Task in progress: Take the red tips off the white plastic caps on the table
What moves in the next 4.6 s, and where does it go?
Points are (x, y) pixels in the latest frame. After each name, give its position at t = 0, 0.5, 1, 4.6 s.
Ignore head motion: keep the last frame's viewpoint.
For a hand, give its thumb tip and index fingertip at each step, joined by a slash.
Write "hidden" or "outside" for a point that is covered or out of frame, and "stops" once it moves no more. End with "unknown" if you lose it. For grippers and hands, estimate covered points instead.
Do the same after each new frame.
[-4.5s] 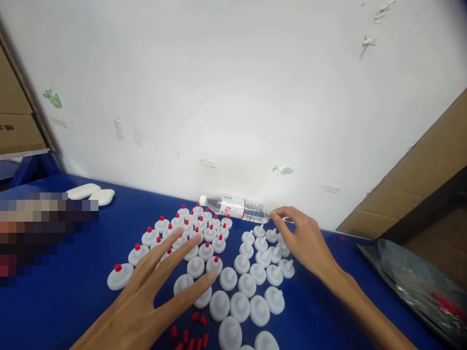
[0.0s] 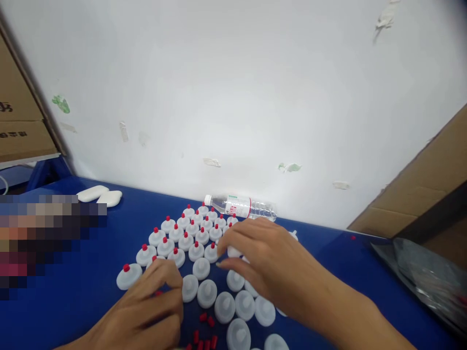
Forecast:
white plastic cap: (234, 252) (226, 258) stops
white plastic cap: (232, 222) (232, 222) (232, 222) (235, 249)
red tip: (234, 216) (234, 216) (234, 216) (222, 238)
right hand: (222, 263)/(220, 263) (222, 258)/(221, 266) (226, 244)/(221, 235) (220, 265)/(229, 255)

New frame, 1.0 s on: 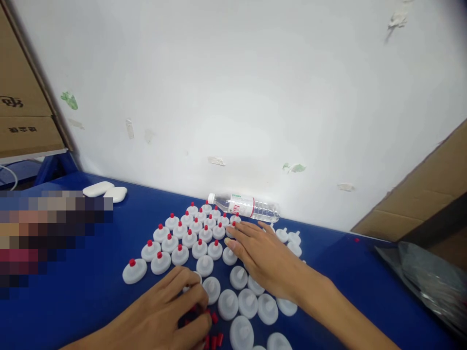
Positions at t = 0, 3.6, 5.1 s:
white plastic cap: (235, 220) (240, 248) (231, 237)
red tip: (237, 214) (228, 236) hidden
left hand: (205, 322)/(206, 337) (184, 297)/(199, 306) unknown
right hand: (229, 242)/(224, 234) (224, 263)/(233, 253) (227, 242)/(222, 237)

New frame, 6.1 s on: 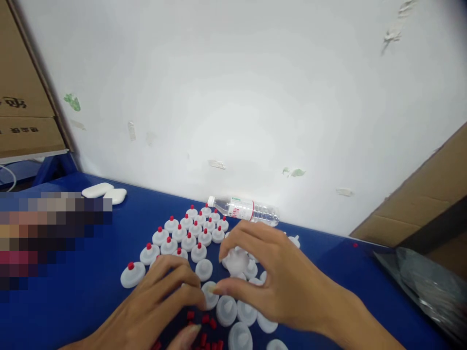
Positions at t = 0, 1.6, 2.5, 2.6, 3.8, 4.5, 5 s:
white plastic cap: (235, 261) (214, 255) stops
right hand: (213, 282)/(217, 266) (228, 263)/(205, 249) (297, 218)/(297, 220) (297, 223)/(301, 220) (302, 231)/(305, 226) stops

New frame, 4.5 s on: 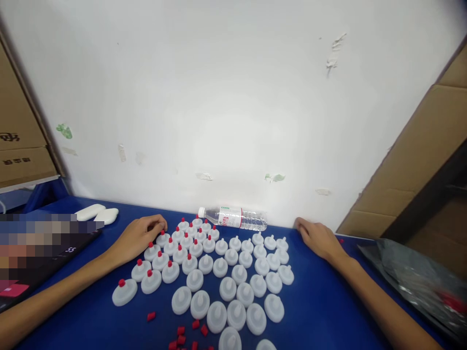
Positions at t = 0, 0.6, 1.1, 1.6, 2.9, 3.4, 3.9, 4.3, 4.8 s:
white plastic cap: (163, 240) (163, 240) (163, 240) (151, 217) (173, 299) hidden hidden hidden hidden
red tip: (163, 232) (163, 232) hidden hidden hidden (181, 309) (181, 319) hidden hidden
left hand: (170, 227)/(165, 228) (170, 226)/(165, 228) (166, 228)/(166, 229) (156, 204)/(155, 212) (191, 314)/(192, 316) (189, 306)/(180, 324) (190, 309)/(187, 325) (198, 337)/(185, 340) (160, 236)/(175, 233)
right hand: (294, 234)/(297, 228) (294, 235)/(297, 229) (299, 227)/(297, 232) stops

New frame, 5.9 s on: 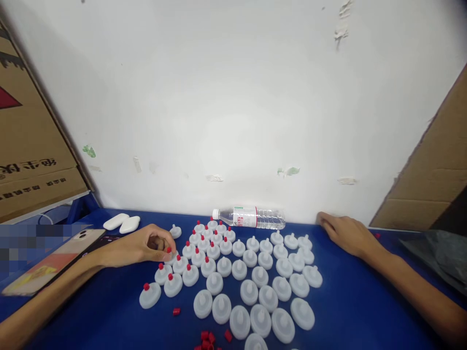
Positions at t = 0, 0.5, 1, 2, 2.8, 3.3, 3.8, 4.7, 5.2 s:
white plastic cap: (171, 257) (171, 229) hidden hidden (176, 245) stops
white plastic cap: (163, 274) (163, 274) (163, 274) (163, 274) (163, 274) (164, 275) (176, 245) hidden hidden
red tip: (169, 250) (169, 225) (193, 304) hidden hidden hidden hidden hidden hidden
red tip: (161, 266) (161, 266) (161, 266) (161, 266) (161, 266) (161, 267) (177, 242) (191, 310) hidden
left hand: (175, 260)/(172, 259) (180, 222)/(169, 228) (190, 299)/(196, 327) (175, 274)/(197, 278) (183, 235)/(179, 238) (166, 278)/(167, 272) (184, 245)/(176, 248) (191, 306)/(183, 337) (207, 333)/outside

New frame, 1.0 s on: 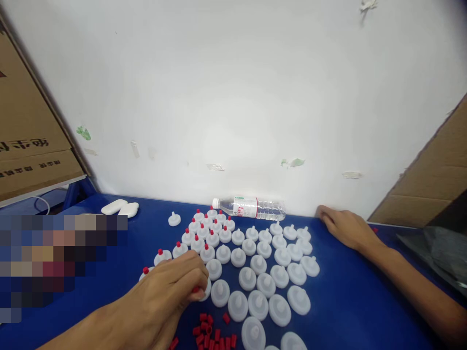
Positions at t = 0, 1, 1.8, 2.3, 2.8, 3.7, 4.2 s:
white plastic cap: (162, 259) (162, 259) (162, 259) (163, 259) (176, 231) hidden hidden
red tip: (160, 252) (160, 252) (160, 252) (160, 252) (177, 228) (192, 294) hidden
left hand: (190, 283)/(196, 310) (175, 259)/(197, 264) (182, 222)/(178, 225) (165, 262)/(166, 257) (184, 232)/(175, 234) (191, 290)/(183, 318) (206, 315)/(189, 330)

